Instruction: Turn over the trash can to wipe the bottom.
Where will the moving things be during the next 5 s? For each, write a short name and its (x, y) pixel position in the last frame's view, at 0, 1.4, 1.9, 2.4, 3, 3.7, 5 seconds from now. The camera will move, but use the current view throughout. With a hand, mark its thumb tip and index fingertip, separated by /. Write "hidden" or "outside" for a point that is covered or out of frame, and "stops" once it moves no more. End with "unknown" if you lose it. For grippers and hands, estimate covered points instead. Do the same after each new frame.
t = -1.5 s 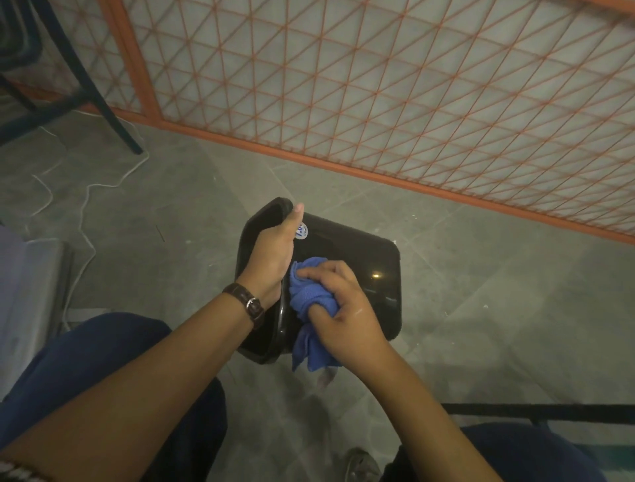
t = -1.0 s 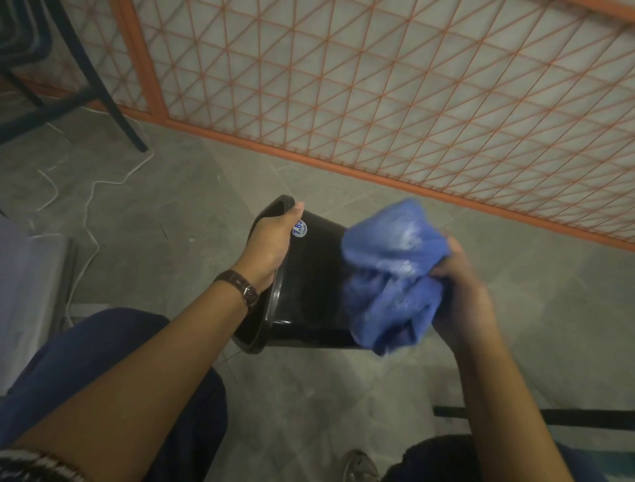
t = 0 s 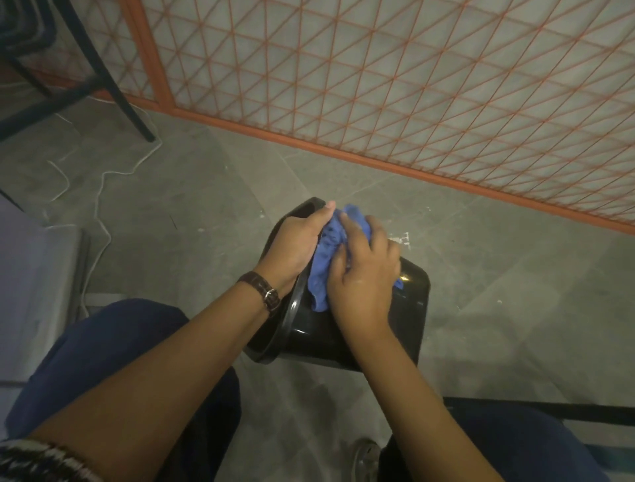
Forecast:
black plastic trash can: (337, 288) (362, 261) (349, 290) (338, 248) (340, 289) (327, 286) (357, 276)
blue cleaning cloth: (335, 253) (517, 298) (450, 322) (447, 316) (477, 285) (345, 225) (469, 314)
left hand: (336, 204)/(345, 230) (272, 171)/(281, 186) (280, 199)/(297, 210) (375, 255)/(383, 215) (348, 296)/(381, 257) (347, 302)/(384, 253) (303, 175)/(312, 185)
right hand: (342, 245)/(343, 213) (492, 282)/(495, 289) (465, 280)/(451, 286) (470, 270)/(455, 279) (492, 257)/(505, 243) (343, 225)/(320, 208) (486, 286)/(469, 292)

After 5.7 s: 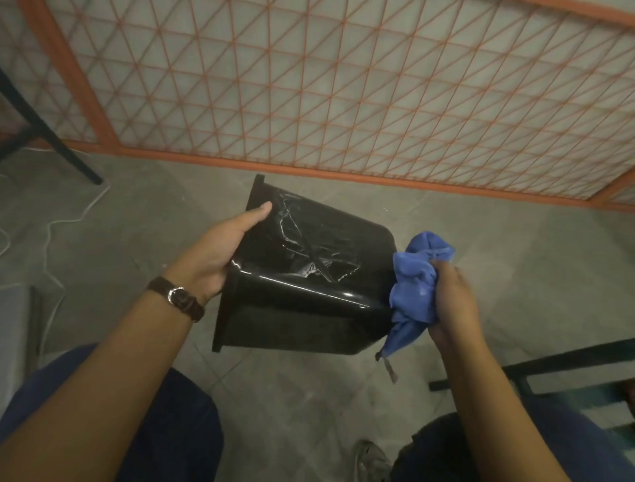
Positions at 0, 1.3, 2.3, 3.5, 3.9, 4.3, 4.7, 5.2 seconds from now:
black plastic trash can: (308, 273) (331, 244) (325, 242) (326, 243) (325, 244) (320, 245) (323, 247) (317, 249)
blue cleaning cloth: (417, 290) (397, 268) (385, 269) (357, 278) (352, 280) (335, 281) (322, 284) (293, 293)
left hand: (276, 207)/(293, 218) (280, 216)/(296, 217) (277, 216)/(291, 217) (280, 213)/(292, 218) (282, 214)/(294, 222) (281, 217)/(295, 225) (287, 209)/(292, 232) (279, 217)/(290, 235)
right hand: (431, 260)/(421, 266) (398, 264)/(417, 234) (389, 265)/(392, 230) (363, 264)/(351, 237) (359, 268)/(345, 240) (342, 268)/(332, 237) (325, 277)/(317, 246) (301, 294)/(284, 260)

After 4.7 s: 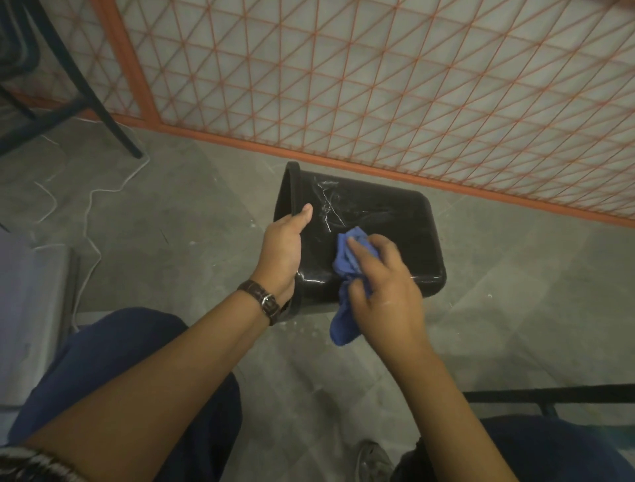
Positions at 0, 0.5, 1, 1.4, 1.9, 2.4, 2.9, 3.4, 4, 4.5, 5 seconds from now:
black plastic trash can: (355, 241) (348, 242) (349, 234) (359, 243) (347, 236) (362, 254) (372, 256) (363, 236) (351, 243) (333, 237) (339, 243)
blue cleaning cloth: (350, 278) (320, 284) (342, 333) (304, 303) (352, 341) (436, 262) (446, 270) (439, 250) (410, 245) (395, 246) (397, 264)
left hand: (324, 197)/(324, 222) (313, 205)/(322, 225) (297, 188)/(298, 200) (311, 200)/(320, 223) (302, 198)/(307, 214) (336, 233)/(349, 223) (343, 230)/(353, 235) (338, 195)/(333, 220) (336, 210)/(347, 222) (335, 201)/(340, 222) (332, 206)/(348, 218)
right hand: (355, 272)/(350, 239) (328, 286)/(314, 249) (343, 323)/(321, 311) (307, 291)/(291, 264) (350, 305)/(329, 289) (435, 256)/(450, 228) (470, 234)/(486, 213) (455, 228)/(459, 212) (417, 225)/(411, 195) (397, 235)/(388, 205) (404, 236)/(402, 220)

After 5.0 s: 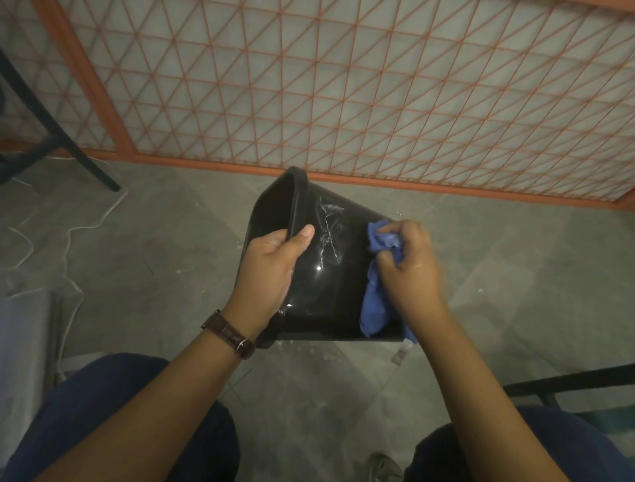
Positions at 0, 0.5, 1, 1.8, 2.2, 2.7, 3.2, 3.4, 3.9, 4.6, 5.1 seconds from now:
black plastic trash can: (319, 263) (316, 265) (325, 267) (340, 269) (341, 266) (331, 278) (331, 285) (345, 288) (351, 291) (322, 286) (352, 316)
blue cleaning cloth: (380, 276) (371, 263) (339, 282) (338, 304) (330, 303) (409, 278) (356, 251) (340, 261) (416, 278) (348, 227) (353, 270)
left hand: (308, 226)/(325, 237) (324, 226)/(324, 250) (325, 224)/(325, 252) (312, 227)/(315, 259) (313, 228)/(311, 259) (348, 262)/(353, 269) (343, 263)/(335, 296) (314, 247)/(332, 247) (331, 255)/(345, 265) (333, 261)/(333, 281) (325, 277)/(344, 274)
right hand: (384, 248)/(379, 232) (373, 241)/(375, 208) (337, 268)/(333, 242) (334, 288)/(311, 274) (325, 294)/(305, 286) (417, 231)/(410, 230) (353, 237)/(343, 210) (342, 269)/(316, 239) (429, 255)/(419, 242) (361, 210)/(349, 183) (328, 255)/(306, 246)

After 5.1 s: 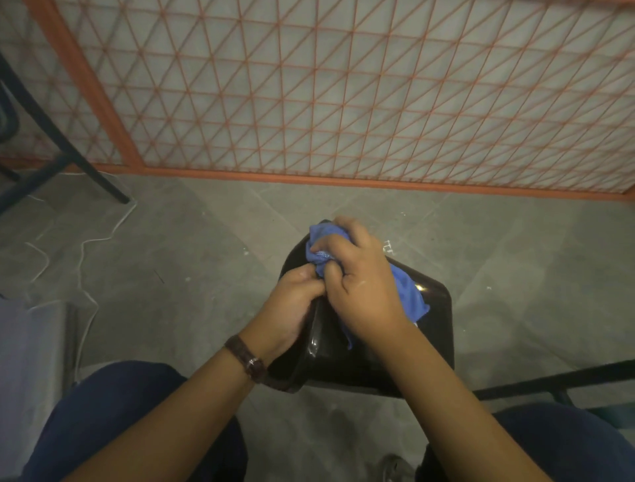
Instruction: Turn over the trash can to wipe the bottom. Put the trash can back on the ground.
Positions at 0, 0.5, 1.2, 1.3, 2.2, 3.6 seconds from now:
black plastic trash can: (357, 318) (351, 332) (291, 293) (270, 307) (295, 328) (309, 323)
blue cleaning cloth: (357, 273) (353, 293) (403, 379) (409, 363) (412, 291) (375, 327)
left hand: (330, 281)/(348, 277) (307, 258)/(312, 269) (289, 254)/(292, 251) (293, 264)/(290, 262) (335, 298)/(331, 308) (355, 355)/(351, 331)
right hand: (331, 259)/(311, 251) (304, 305)/(294, 309) (384, 355)/(375, 347) (394, 317)/(395, 314) (414, 265)/(428, 266) (390, 331)/(409, 326)

